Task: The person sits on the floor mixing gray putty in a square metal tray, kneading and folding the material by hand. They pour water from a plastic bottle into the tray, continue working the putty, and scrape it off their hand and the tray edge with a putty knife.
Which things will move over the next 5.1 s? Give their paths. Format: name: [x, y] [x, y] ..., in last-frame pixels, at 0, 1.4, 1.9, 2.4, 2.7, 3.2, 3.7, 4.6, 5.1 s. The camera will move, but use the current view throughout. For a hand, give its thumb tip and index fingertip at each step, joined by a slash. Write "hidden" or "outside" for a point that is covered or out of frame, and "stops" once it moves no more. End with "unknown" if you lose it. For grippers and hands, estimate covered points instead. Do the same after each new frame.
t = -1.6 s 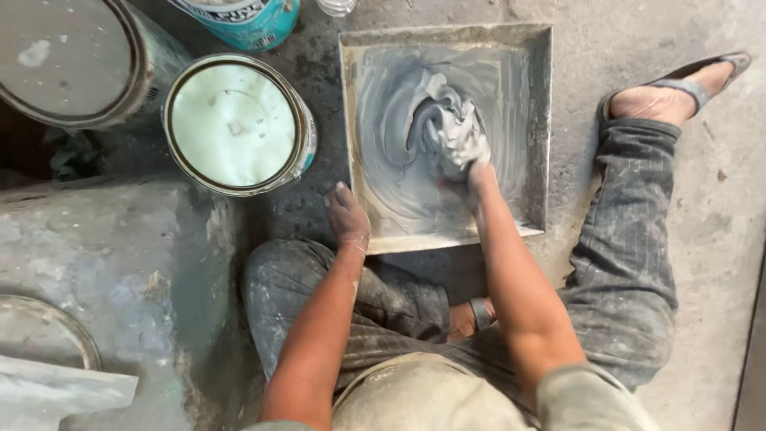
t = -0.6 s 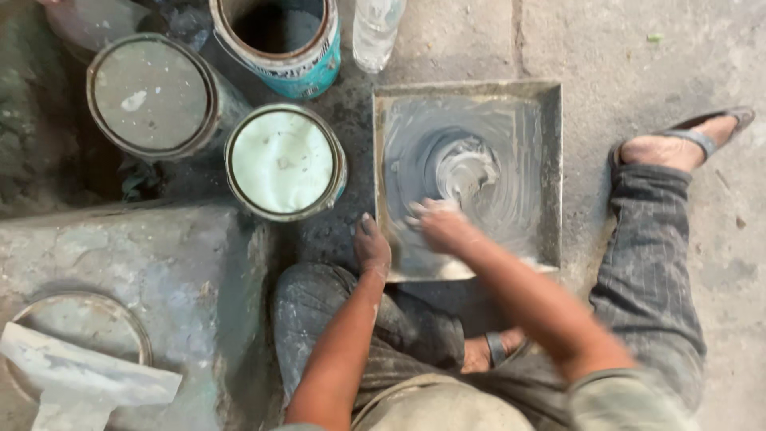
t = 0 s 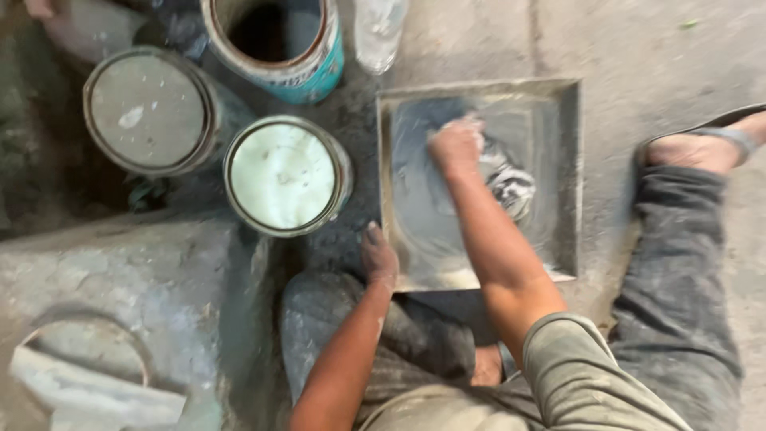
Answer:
clear plastic water bottle: [381, 29] [381, 29] [381, 29] [381, 29] [381, 29] [381, 29] [381, 29] [381, 29] [392, 3]
lump of gray putty: [500, 180] [477, 178] [474, 192] [483, 182] [466, 167] [473, 186] [475, 190] [474, 180] [481, 183]
left hand: [371, 221]/[374, 223] [368, 214]/[368, 213] [366, 215]/[368, 215] [367, 219]/[370, 219] [361, 235]/[365, 237] [370, 217]/[374, 220] [370, 211]/[373, 212] [417, 36]/outside outside
right hand: [425, 128]/[458, 117] [479, 180]/[492, 160] [470, 246]/[456, 234] [503, 198]/[513, 179] [480, 144]/[490, 123] [431, 235]/[416, 221] [454, 196]/[464, 177] [427, 203]/[453, 184] [435, 198]/[448, 184]

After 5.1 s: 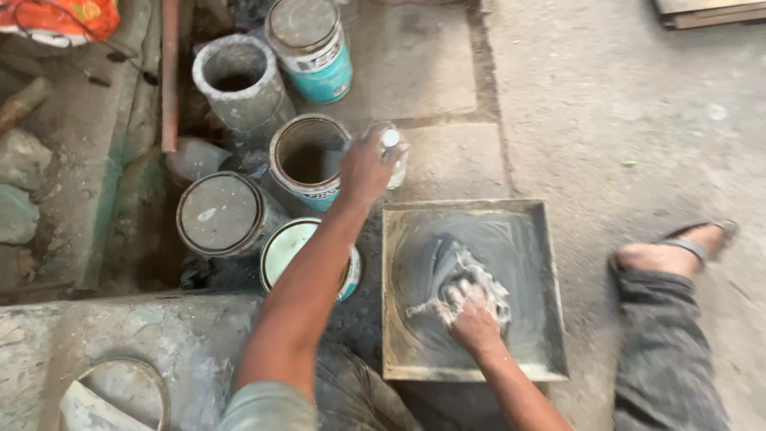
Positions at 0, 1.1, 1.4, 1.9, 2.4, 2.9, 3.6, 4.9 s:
clear plastic water bottle: [390, 159] outside [536, 404] [526, 375] [520, 393] [519, 392] [517, 390] [520, 376]
small white bottle cap: [390, 139] outside [545, 367] [472, 385] [432, 396] [427, 378] [431, 376] hidden
lump of gray putty: [467, 285] [495, 374] stops
left hand: [404, 147]/[387, 124] outside [562, 383]/[564, 346] [442, 302]/[442, 292] [434, 393]/[440, 395] [435, 383]/[436, 370] [435, 385]/[435, 363] [517, 365]/[480, 341]
right hand: [437, 303]/[450, 292] outside/[472, 396] [509, 391]/[504, 372] [506, 394]/[538, 375] [502, 404]/[527, 373] [500, 405]/[526, 374] [499, 405]/[524, 377] [496, 388]/[530, 362]

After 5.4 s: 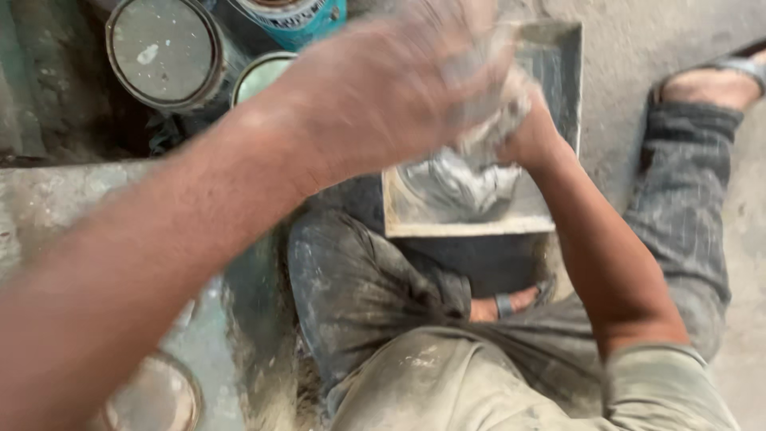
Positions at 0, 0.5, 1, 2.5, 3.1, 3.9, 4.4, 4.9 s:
clear plastic water bottle: [488, 102] outside outside stops
lump of gray putty: [467, 182] [467, 182] [476, 151] [475, 132] [479, 145] [478, 157] [494, 151] [483, 152]
left hand: [396, 85]/[484, 81] [404, 214]/[383, 187] [377, 174]/[383, 182] [374, 162]/[378, 167] [377, 165]/[385, 168] [374, 149]/[377, 155] [372, 157]/[375, 163] [388, 169]/[373, 149]
right hand: [460, 136]/[470, 91] outside [464, 187]/[492, 149] [448, 188]/[437, 160] [505, 118]/[505, 105] [401, 185]/[403, 158] [417, 146]/[424, 116] [456, 166]/[441, 144]

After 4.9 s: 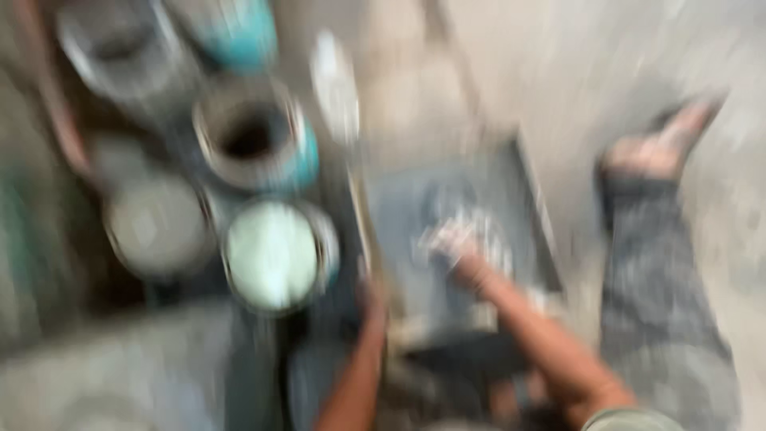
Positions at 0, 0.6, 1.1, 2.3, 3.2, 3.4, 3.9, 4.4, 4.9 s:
lump of gray putty: [464, 239] [453, 224] [462, 229] [463, 255] [439, 240] [436, 240] [443, 230] [448, 234] [432, 208]
left hand: [379, 270]/[362, 252] [364, 280]/[371, 281] [368, 265]/[374, 268] [369, 266]/[375, 270] [364, 267]/[373, 272] [366, 266]/[373, 269] [363, 269]/[368, 269] [367, 271]/[373, 276] [369, 264]/[371, 266]
right hand: [442, 259]/[423, 242] [395, 226]/[397, 193] [453, 262]/[457, 255] [485, 238]/[488, 224] [458, 224]/[461, 211] [453, 253]/[453, 241] [403, 278]/[390, 261] [450, 271]/[467, 245] [410, 238]/[414, 198]

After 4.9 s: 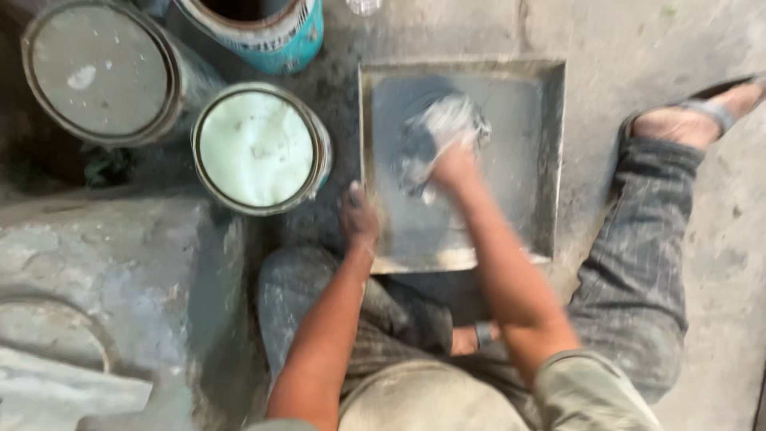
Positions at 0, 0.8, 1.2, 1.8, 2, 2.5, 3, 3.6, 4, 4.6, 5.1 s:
lump of gray putty: [443, 134] [441, 156] [434, 152] [426, 154] [426, 154] [452, 163] [439, 151] [458, 162] [465, 166] [449, 167] [458, 167]
right hand: [410, 164]/[426, 118] [464, 216]/[482, 189] [466, 169]/[486, 155] [442, 186]/[437, 161] [479, 160]/[477, 148] [374, 149]/[374, 131] [476, 167]/[465, 154] [396, 207]/[392, 192] [511, 167]/[522, 150] [466, 191]/[466, 179] [380, 168]/[382, 152]

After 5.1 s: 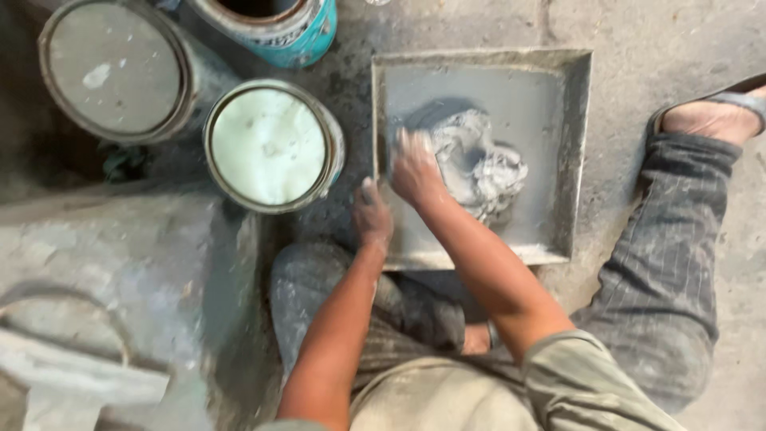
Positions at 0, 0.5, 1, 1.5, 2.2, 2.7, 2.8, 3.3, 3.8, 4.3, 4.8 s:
lump of gray putty: [476, 162] [480, 166] [463, 146] [472, 157] [458, 162] [450, 165] [451, 164] [486, 178] [476, 156] [473, 153] [467, 153]
right hand: [395, 162]/[397, 146] [512, 173]/[519, 151] [483, 142]/[496, 115] [511, 207]/[496, 187] [480, 104]/[476, 89] [479, 159]/[486, 147] [475, 125]/[478, 117] [414, 112]/[425, 98] [464, 228]/[465, 220] [482, 191]/[511, 174] [442, 212]/[428, 196]

